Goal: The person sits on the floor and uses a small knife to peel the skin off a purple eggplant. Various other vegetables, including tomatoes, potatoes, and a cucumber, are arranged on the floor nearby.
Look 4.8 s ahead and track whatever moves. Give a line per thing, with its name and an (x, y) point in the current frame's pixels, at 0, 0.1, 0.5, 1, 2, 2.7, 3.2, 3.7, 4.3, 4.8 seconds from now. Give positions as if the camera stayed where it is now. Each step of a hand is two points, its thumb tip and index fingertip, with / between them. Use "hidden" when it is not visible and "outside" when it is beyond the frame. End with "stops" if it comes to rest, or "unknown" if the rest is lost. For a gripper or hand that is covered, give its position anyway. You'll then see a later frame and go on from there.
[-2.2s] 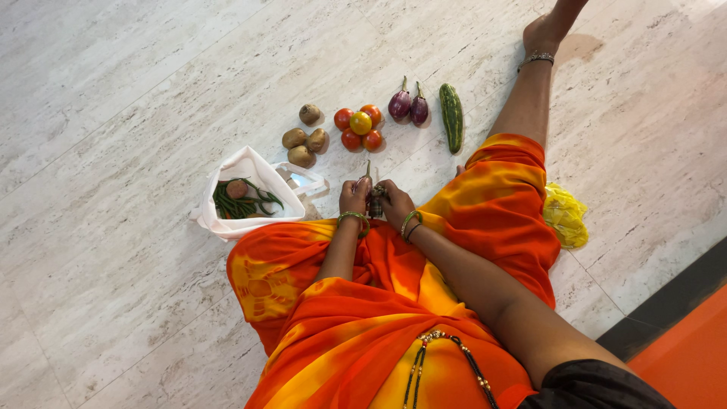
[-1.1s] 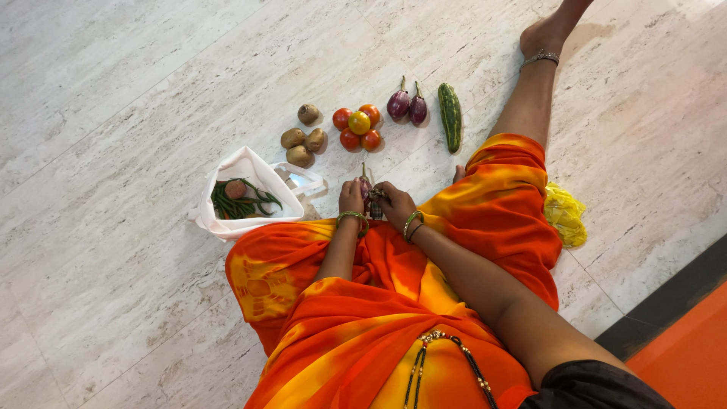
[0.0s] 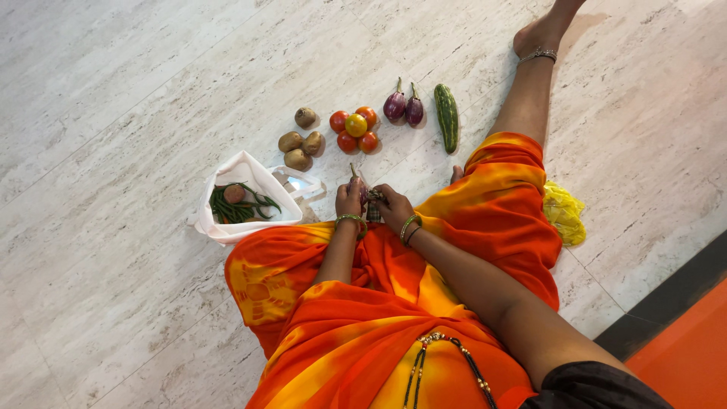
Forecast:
small purple eggplant: (360, 191) (360, 191) (374, 195) (362, 192) (367, 197) (360, 191) (367, 195) (364, 193) (357, 192) (373, 199)
small dark peeling knife: (375, 202) (375, 203) (385, 190) (375, 202) (378, 201) (375, 202) (380, 197) (376, 201) (372, 205) (385, 194)
left hand: (358, 178)/(359, 188) (359, 178)/(361, 187) (376, 183)/(374, 193) (360, 179)/(356, 187) (366, 180)/(367, 193) (365, 179)/(362, 188) (366, 182)/(368, 193) (356, 180)/(363, 189) (355, 178)/(355, 186) (378, 183)/(372, 195)
right hand: (376, 202)/(374, 191) (376, 201)/(374, 191) (385, 188)/(386, 181) (377, 202)/(376, 190) (380, 200)/(380, 190) (379, 202)/(376, 191) (381, 198)/(380, 189) (379, 201)/(377, 190) (375, 205)/(373, 194) (385, 193)/(386, 183)

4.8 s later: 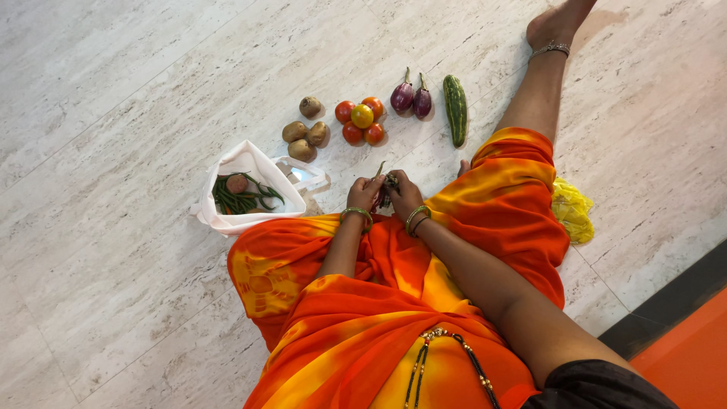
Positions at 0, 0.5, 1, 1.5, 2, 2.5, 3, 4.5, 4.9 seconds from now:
small purple eggplant: (376, 191) (363, 184) (373, 187) (361, 180) (375, 186) (367, 185) (360, 181) (359, 181) (375, 189)
small dark peeling knife: (389, 186) (376, 196) (385, 187) (375, 195) (388, 184) (380, 190) (375, 196) (375, 196) (385, 186)
left hand: (381, 175)/(376, 187) (360, 169)/(357, 179) (367, 170)/(372, 186) (366, 172)/(363, 177) (380, 177)/(375, 184) (366, 172)/(363, 180) (365, 170)/(357, 177) (359, 170)/(358, 175) (374, 174)/(374, 181)
right hand: (388, 185)/(390, 175) (378, 195)/(378, 183) (385, 187)/(387, 178) (377, 195)/(376, 184) (388, 181)/(391, 174) (383, 190)/(382, 179) (378, 196)/(377, 184) (379, 195)/(377, 184) (387, 185)/(388, 176)

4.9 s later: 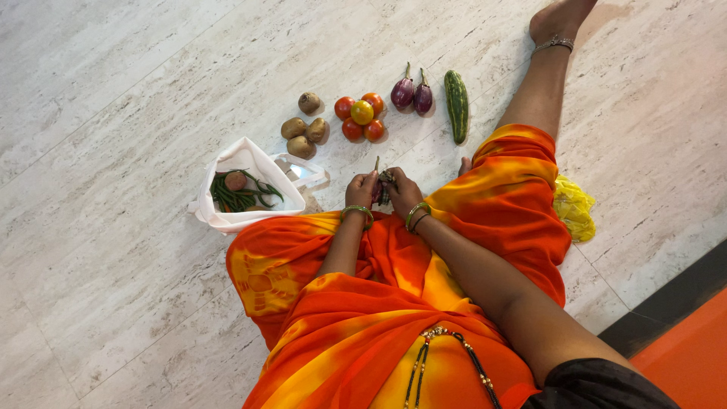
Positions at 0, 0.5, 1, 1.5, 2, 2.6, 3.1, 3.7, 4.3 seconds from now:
small purple eggplant: (375, 187) (373, 186) (360, 181) (372, 184) (373, 182) (366, 178) (363, 179) (375, 184) (375, 183)
left hand: (374, 172)/(374, 180) (371, 171)/(371, 181) (366, 169)/(358, 174) (370, 168)/(372, 175) (374, 170)/(376, 178) (362, 169)/(366, 173) (368, 168)/(357, 174) (368, 170)/(373, 179) (374, 172)/(375, 179)
right hand: (387, 183)/(388, 174) (386, 186)/(387, 175) (379, 192)/(376, 182) (384, 183)/(388, 175) (388, 182)/(389, 172) (384, 189)/(383, 178) (380, 190)/(380, 178) (387, 181)/(390, 172) (387, 181)/(389, 173)

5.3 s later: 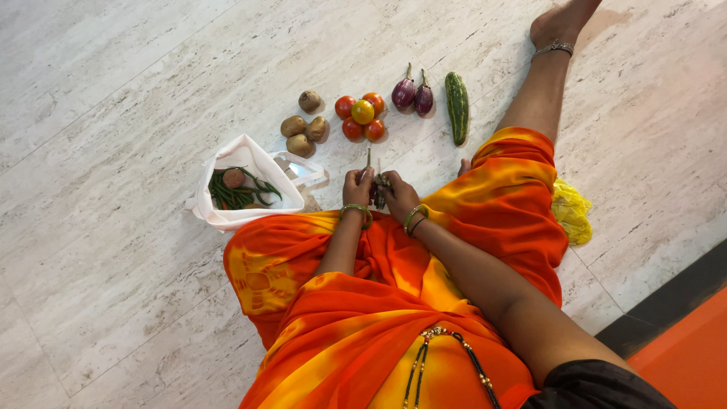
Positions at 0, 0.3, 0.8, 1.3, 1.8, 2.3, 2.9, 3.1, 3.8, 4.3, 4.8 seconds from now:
small dark peeling knife: (381, 187) (376, 194) (379, 190) (386, 185) (379, 190) (378, 195) (379, 188) (377, 193) (373, 200) (378, 192) (370, 192)
left hand: (371, 170)/(367, 176) (362, 168)/(364, 175) (369, 169)/(364, 177) (370, 176)/(371, 185) (370, 173)/(366, 179) (371, 178)/(367, 181) (368, 171)/(365, 176) (363, 173)/(360, 178) (358, 186)/(356, 184) (364, 180)/(362, 179) (354, 175)/(355, 178)
right hand: (382, 187)/(384, 178) (377, 193)/(376, 182) (379, 190)/(381, 180) (386, 184)/(388, 176) (380, 189)/(381, 179) (383, 194)/(382, 184) (383, 190)/(379, 178) (378, 194)/(377, 182) (376, 205)/(373, 194) (385, 197)/(381, 184) (373, 196)/(374, 189)

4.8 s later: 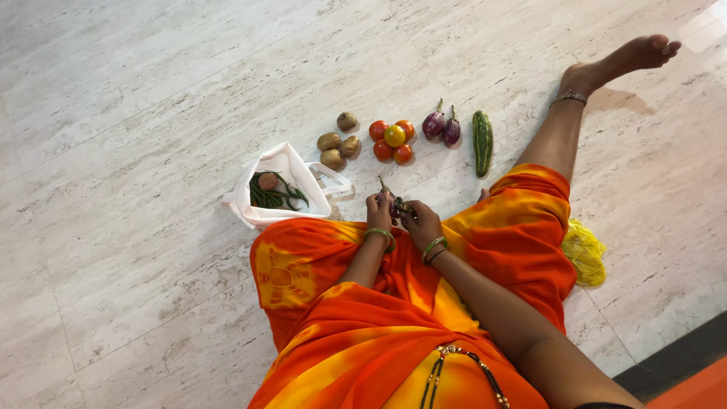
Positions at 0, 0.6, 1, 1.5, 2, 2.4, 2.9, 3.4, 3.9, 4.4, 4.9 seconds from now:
small purple eggplant: (387, 202) (390, 205) (392, 205) (393, 206) (386, 203) (398, 207) (388, 201) (389, 200) (401, 206) (403, 209) (386, 200)
small dark peeling knife: (401, 209) (404, 209) (407, 206) (408, 207) (400, 210) (411, 201) (404, 206) (404, 209) (415, 206) (418, 206) (402, 215)
left hand: (386, 192)/(385, 195) (394, 197)/(389, 197) (395, 197)/(390, 199) (397, 198)/(392, 199) (390, 193)/(385, 196) (402, 200)/(397, 200) (392, 194)/(387, 196) (388, 192)/(386, 189) (402, 199)/(401, 197) (406, 201)/(404, 199) (386, 194)/(383, 191)
right hand: (404, 213)/(405, 207) (407, 211)/(410, 204) (407, 211)/(410, 205) (408, 209)/(411, 203) (404, 214)/(404, 203) (412, 204)/(412, 198) (405, 211)/(405, 204) (407, 212)/(407, 203) (417, 208)/(416, 200) (420, 209)/(419, 200) (405, 217)/(403, 207)

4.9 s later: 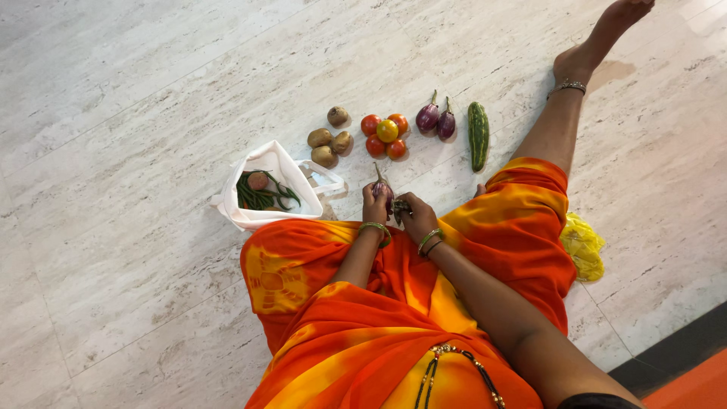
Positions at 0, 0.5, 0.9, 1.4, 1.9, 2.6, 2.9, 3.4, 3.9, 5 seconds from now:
small purple eggplant: (383, 192) (395, 194) (385, 191) (392, 195) (396, 200) (378, 192) (385, 194) (396, 198) (386, 194) (400, 200)
small dark peeling knife: (399, 208) (407, 198) (399, 202) (404, 199) (411, 196) (393, 210) (402, 201) (412, 194) (399, 203) (415, 192)
left hand: (383, 186)/(380, 183) (396, 188)/(396, 186) (383, 184)/(386, 184) (389, 184)/(391, 186) (397, 186)/(399, 190) (379, 178)/(377, 182) (388, 183)/(380, 185) (398, 188)/(398, 193) (382, 180)/(384, 187) (406, 192)/(403, 197)
right hand: (402, 210)/(400, 200) (409, 201)/(409, 192) (400, 205)/(398, 197) (407, 200)/(406, 192) (410, 198)/(410, 189) (400, 212)/(392, 203) (407, 202)/(405, 192) (412, 195)/(415, 186) (402, 205)/(402, 194) (414, 194)/(417, 185)

